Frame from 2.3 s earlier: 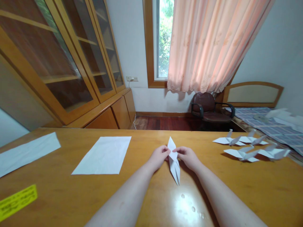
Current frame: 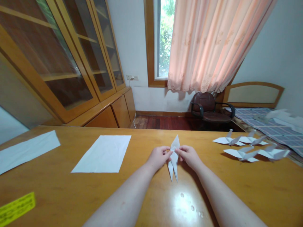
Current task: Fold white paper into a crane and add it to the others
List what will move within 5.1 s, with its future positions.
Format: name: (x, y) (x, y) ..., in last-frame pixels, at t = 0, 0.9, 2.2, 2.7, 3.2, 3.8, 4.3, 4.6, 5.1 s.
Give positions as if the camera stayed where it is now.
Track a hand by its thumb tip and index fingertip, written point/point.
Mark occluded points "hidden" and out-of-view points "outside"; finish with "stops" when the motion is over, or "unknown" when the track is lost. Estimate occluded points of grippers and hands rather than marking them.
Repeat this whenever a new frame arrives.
white folded origami paper: (174, 156) (172, 147) (173, 147) (173, 150) (174, 145) (174, 147) (172, 147) stops
left hand: (173, 152)/(173, 150) (170, 153)/(173, 147) (170, 151)/(170, 144) (171, 151)/(173, 150) (172, 151)/(172, 148) (174, 149)/(172, 150) (174, 151)/(173, 151) (173, 151)/(172, 152) (175, 154)/(175, 154)
right hand: (175, 149)/(177, 155) (175, 152)/(173, 149) (175, 151)/(175, 144) (175, 152)/(173, 152) (176, 150)/(175, 150) (176, 148)/(178, 151) (175, 150)/(174, 144) (175, 150)/(173, 146) (175, 150)/(175, 152)

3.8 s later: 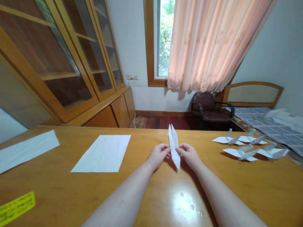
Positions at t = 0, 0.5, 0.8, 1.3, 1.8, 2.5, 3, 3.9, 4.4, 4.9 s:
white folded origami paper: (174, 146) (172, 147) (171, 148) (171, 146) (167, 143) (166, 142) (171, 148) (171, 148) (172, 152) (171, 154)
right hand: (176, 148)/(177, 151) (175, 150)/(173, 143) (175, 149)/(173, 146) (174, 150)/(174, 152) (174, 153)/(168, 148) (173, 152)/(167, 149) (175, 149)/(171, 146) (172, 150)/(173, 150) (173, 150)/(173, 148) (171, 151)/(171, 155)

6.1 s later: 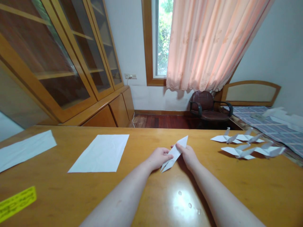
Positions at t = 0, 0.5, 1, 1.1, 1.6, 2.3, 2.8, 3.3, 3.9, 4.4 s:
white folded origami paper: (174, 154) (174, 153) (177, 148) (178, 147) (185, 142) (177, 146) (173, 145) (168, 148) (174, 142) (171, 149)
left hand: (173, 158)/(173, 159) (172, 156)/(173, 158) (172, 152)/(171, 154) (171, 150)/(170, 153) (167, 146)/(167, 148) (171, 151)/(169, 151) (168, 149)/(168, 149) (165, 146)/(165, 140) (166, 144)/(164, 141) (168, 146)/(163, 145)
right hand: (176, 144)/(172, 147) (179, 142)/(177, 147) (175, 146)/(175, 148) (176, 145)/(175, 146) (184, 139)/(183, 141) (175, 146)/(174, 149) (178, 144)/(187, 132) (175, 148)/(174, 149) (176, 145)/(176, 145) (173, 148)/(172, 148)

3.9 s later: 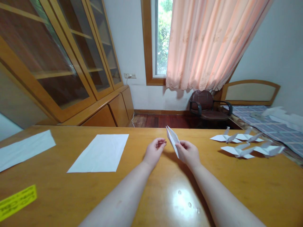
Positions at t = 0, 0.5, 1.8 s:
white folded origami paper: (174, 142) (171, 149) (171, 150)
left hand: (165, 144)/(164, 141) (168, 146)/(163, 145) (170, 149)/(167, 148)

